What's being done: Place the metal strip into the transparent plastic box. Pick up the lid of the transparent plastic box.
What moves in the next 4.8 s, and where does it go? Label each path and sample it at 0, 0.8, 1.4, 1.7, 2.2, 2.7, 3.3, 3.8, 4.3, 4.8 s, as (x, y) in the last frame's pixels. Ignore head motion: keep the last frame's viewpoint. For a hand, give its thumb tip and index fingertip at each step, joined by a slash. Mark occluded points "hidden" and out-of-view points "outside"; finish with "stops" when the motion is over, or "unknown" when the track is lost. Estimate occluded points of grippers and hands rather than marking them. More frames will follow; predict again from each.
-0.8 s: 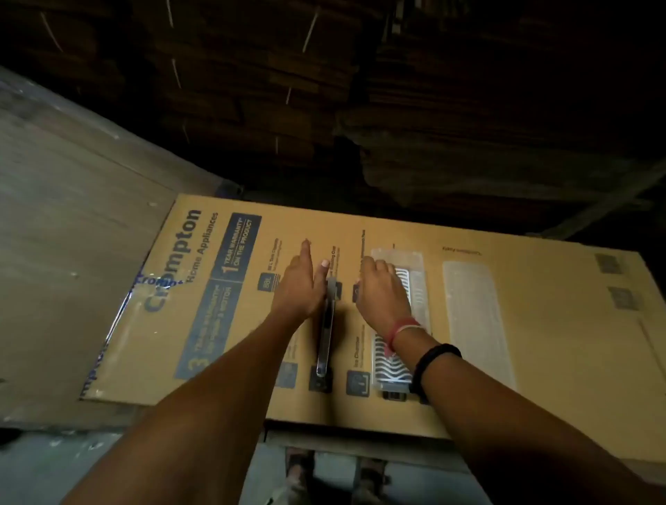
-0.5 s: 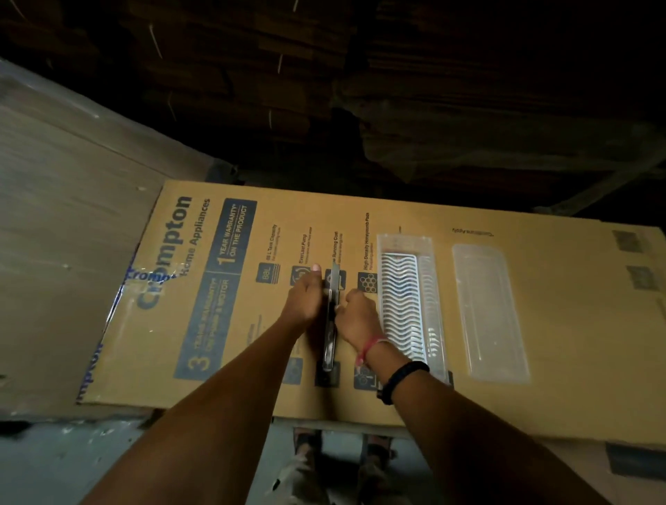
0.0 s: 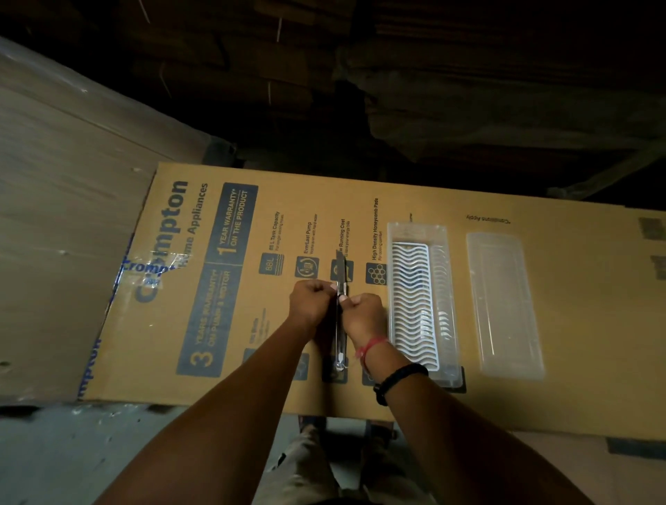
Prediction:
metal strip: (340, 311) (363, 274) (414, 284) (429, 280) (421, 286) (412, 289) (411, 299) stops
transparent plastic lid: (505, 303) (505, 303) (505, 303) (505, 303) (505, 303) (505, 303) (505, 303) (508, 304) (503, 287) (431, 304)
left hand: (334, 288)/(340, 292) (359, 226)/(361, 239) (410, 277)/(409, 269) (424, 281)/(428, 281) (403, 277)/(405, 268) (394, 283)/(394, 266) (393, 282)/(393, 268) (392, 280)/(395, 269) (392, 275)/(387, 271) (386, 284)/(397, 306)
right hand: (340, 295)/(341, 308) (365, 290)/(364, 281) (417, 300)/(412, 295) (426, 302)/(427, 300) (432, 303)/(426, 304) (423, 309)/(415, 307) (493, 279)/(499, 272) (476, 320)/(509, 290) (467, 296)/(509, 265) (394, 317)/(431, 279)

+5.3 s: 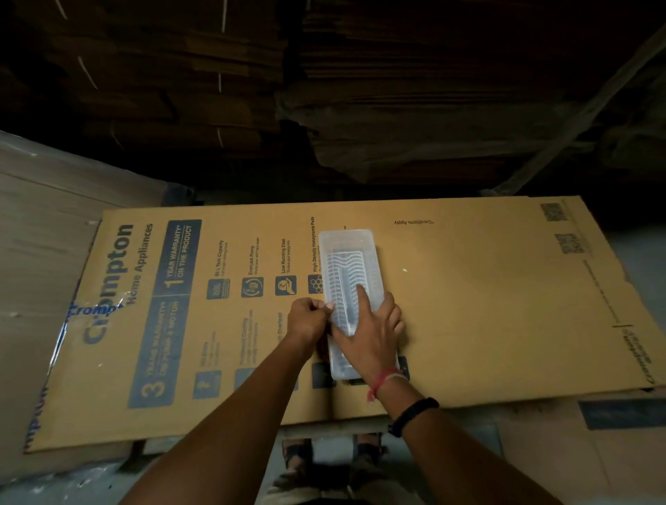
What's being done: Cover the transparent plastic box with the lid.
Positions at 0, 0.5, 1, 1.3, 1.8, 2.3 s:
left hand: (330, 305)/(327, 312) (326, 308)/(331, 328) (327, 308)/(336, 326) (326, 303)/(331, 322) (319, 230)/(320, 246) (316, 231)/(319, 247)
right hand: (332, 320)/(362, 287) (376, 325)/(381, 340) (389, 266)/(391, 288) (369, 229)/(375, 242) (370, 231)/(368, 242) (369, 240)/(371, 253)

